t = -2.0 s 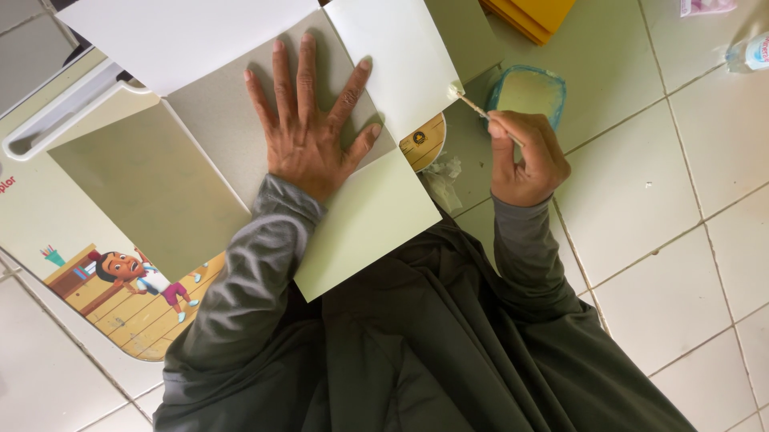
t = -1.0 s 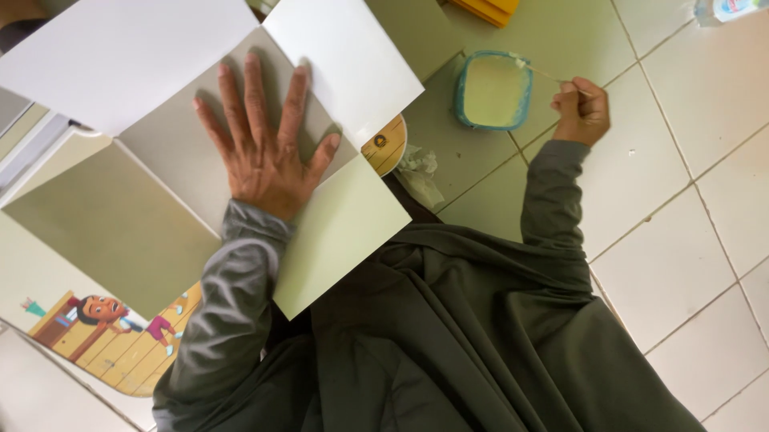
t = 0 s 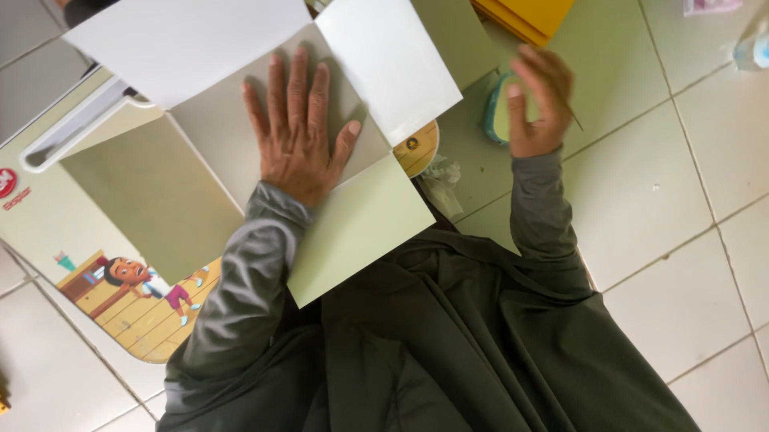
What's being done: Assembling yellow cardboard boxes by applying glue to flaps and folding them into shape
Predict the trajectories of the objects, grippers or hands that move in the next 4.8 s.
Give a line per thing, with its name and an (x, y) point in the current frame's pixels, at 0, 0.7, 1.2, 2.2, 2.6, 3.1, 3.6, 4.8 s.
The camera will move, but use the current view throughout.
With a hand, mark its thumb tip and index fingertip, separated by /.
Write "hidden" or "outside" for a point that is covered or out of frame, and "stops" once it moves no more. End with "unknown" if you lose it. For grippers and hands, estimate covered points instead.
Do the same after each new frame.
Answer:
left hand: (361, 121)/(321, 62) (351, 122)/(304, 63) (346, 127)/(303, 66) (347, 129)/(304, 68) (347, 129)/(304, 68) (320, 120)/(287, 63) (258, 115)/(244, 72) (354, 175)/(293, 74)
right hand: (516, 84)/(517, 60) (362, 112)/(342, 68) (347, 112)/(323, 73) (422, 158)/(406, 129) (386, 102)/(365, 67) (380, 98)/(358, 64) (356, 116)/(332, 87) (380, 160)/(346, 85)

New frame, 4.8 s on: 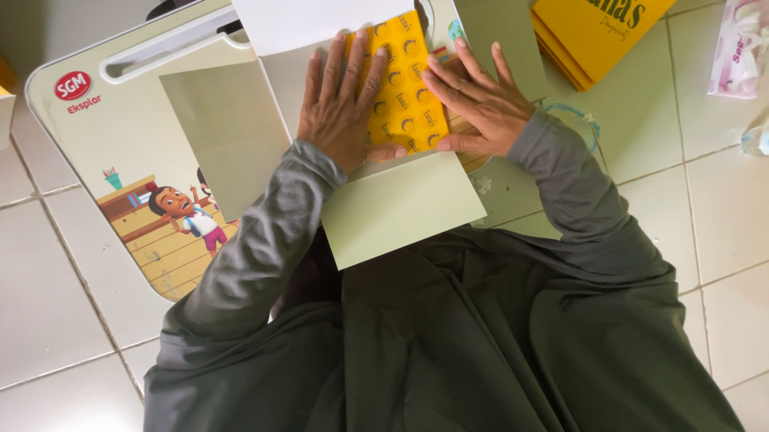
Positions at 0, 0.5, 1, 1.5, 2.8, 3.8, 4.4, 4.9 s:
yellow cardboard box blank: (356, 102) (355, 102) (355, 99) (356, 96) (370, 99) (371, 90) (370, 91) (365, 91)
wooden glue applicator stick: (598, 146) (598, 146) (598, 146) (598, 146) (598, 146) (579, 133) (585, 133) (575, 136)
left hand: (415, 160)/(384, 51) (415, 159)/(383, 53) (413, 165)/(381, 53) (410, 151)/(372, 59) (414, 161)/(384, 71) (413, 140)/(396, 103) (401, 149)/(394, 107) (394, 152)/(389, 122)
right hand: (440, 152)/(427, 75) (416, 72)/(404, 16) (437, 144)/(415, 114) (412, 66)/(397, 16) (600, 169)/(610, 170) (583, 132)/(581, 130) (601, 134)/(596, 133) (591, 136)/(585, 137)

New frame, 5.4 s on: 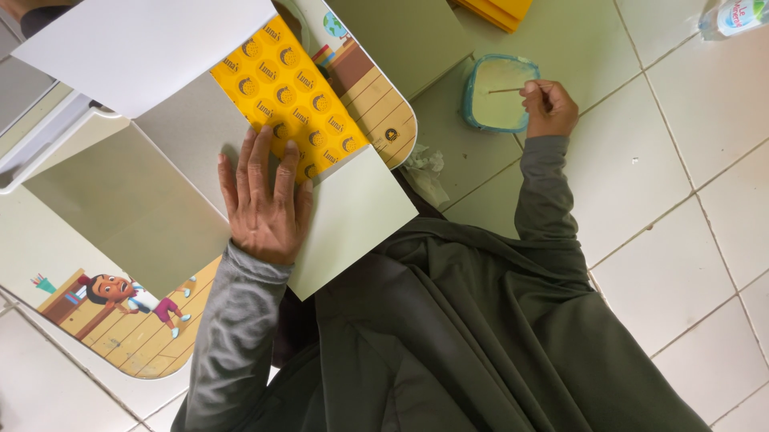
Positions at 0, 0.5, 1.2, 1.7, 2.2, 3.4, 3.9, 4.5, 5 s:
yellow cardboard box blank: (251, 128) (238, 139) (224, 145) (223, 146) (225, 144) (217, 147) (217, 144) (196, 161) (225, 145)
wooden glue applicator stick: (512, 90) (526, 43) (39, 160) (93, 122) (35, 154) (29, 199) (91, 239) (41, 190) (102, 250)
left hand: (304, 178)/(290, 146) (292, 192)/(269, 165) (149, 247)/(87, 233) (155, 248)/(96, 230) (154, 247)/(93, 231) (147, 250)/(101, 237) (148, 241)/(98, 234) (133, 264)/(77, 248) (185, 262)/(157, 242)
right hand: (532, 83)/(527, 86) (568, 39)/(566, 45) (18, 157)/(24, 152) (73, 110)/(84, 110) (6, 148)/(19, 147) (4, 195)/(1, 201) (76, 237)/(69, 254) (49, 173)/(24, 186) (107, 236)/(81, 255)

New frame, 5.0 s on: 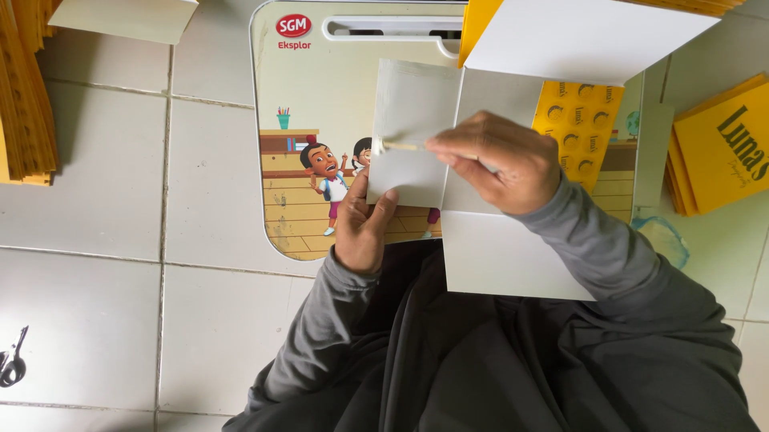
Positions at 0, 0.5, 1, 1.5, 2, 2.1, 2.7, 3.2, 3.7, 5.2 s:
yellow cardboard box blank: (529, 144) (528, 144) (526, 145) (528, 141) (529, 142) (527, 142) (529, 143) (531, 143) (518, 137) (503, 139)
wooden glue applicator stick: (423, 149) (411, 199) (430, 147) (401, 231) (408, 213) (408, 228) (436, 200) (516, 205) (736, 270) (662, 269)
left hand: (398, 191)/(393, 160) (396, 190)/(395, 165) (397, 196)/(382, 162) (401, 206)/(404, 194) (406, 206)/(410, 189) (404, 204)/(409, 187) (407, 208)/(398, 179) (411, 210)/(412, 185) (384, 223)/(381, 189) (347, 193)/(345, 165)
right hand: (449, 146)/(433, 145) (427, 207)/(414, 217) (459, 156)/(448, 159) (416, 248)/(408, 254) (422, 234)/(412, 235) (424, 248)/(416, 249) (461, 201)/(448, 199) (558, 213)/(556, 208) (754, 282)/(747, 279) (679, 269)/(669, 271)

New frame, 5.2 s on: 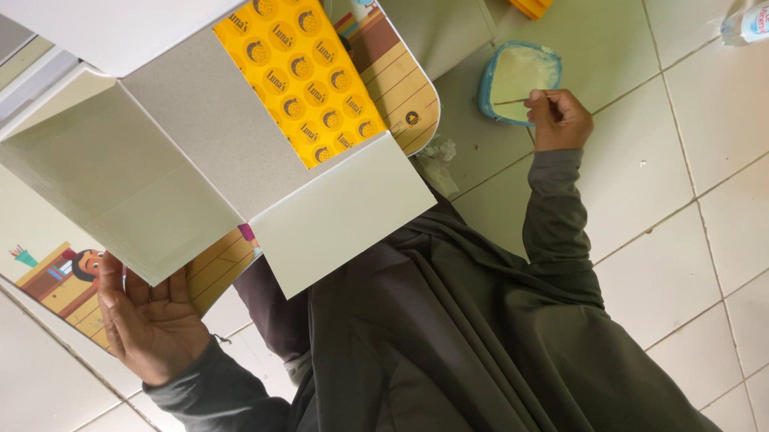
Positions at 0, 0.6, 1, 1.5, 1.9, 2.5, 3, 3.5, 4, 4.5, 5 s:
yellow cardboard box blank: (255, 106) (257, 113) (229, 124) (218, 131) (224, 127) (223, 128) (223, 128) (228, 126) (227, 129) (222, 118) (258, 106)
wooden glue applicator stick: (524, 101) (506, 60) (198, 211) (202, 212) (141, 261) (168, 239) (171, 245) (117, 292) (171, 233) (272, 84) (343, 62)
left hand: (106, 296)/(107, 259) (126, 289)/(131, 248) (137, 284)/(136, 242) (142, 284)/(138, 244) (145, 281)/(141, 242) (141, 281)/(137, 243) (142, 281)/(139, 245) (144, 281)/(141, 244) (140, 283)/(138, 245) (126, 256)/(123, 222) (267, 140)/(212, 86)
right hand: (536, 90)/(532, 98) (564, 47)/(551, 46) (189, 201)/(195, 194) (187, 208)/(201, 206) (135, 264)/(134, 258) (156, 248)/(155, 245) (154, 251)/(156, 251) (108, 302)/(102, 298) (151, 246)/(158, 243) (272, 25)/(299, 41) (349, 5)/(332, 34)

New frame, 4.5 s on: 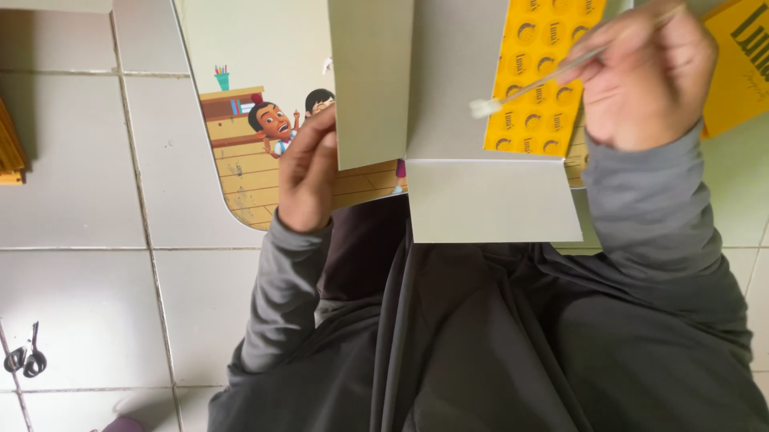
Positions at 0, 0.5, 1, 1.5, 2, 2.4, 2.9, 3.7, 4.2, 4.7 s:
yellow cardboard box blank: (497, 74) (490, 80) (489, 79) (486, 78) (487, 83) stops
wooden glue applicator stick: (562, 72) (588, 87) (568, 99) (567, 101) (568, 97) (571, 13) outside outside outside outside
left hand: (331, 135)/(345, 106) (473, 111)/(465, 43) (513, 108)/(513, 31) (493, 162)/(514, 51) (509, 120)/(477, 40) (524, 91)/(514, 11) (521, 94)/(507, 16) stops
right hand: (622, 29)/(617, 53) (629, 47)/(603, 61) (612, 53)/(589, 68) (613, 57)/(592, 69) (617, 56)/(595, 68) outside outside outside outside outside

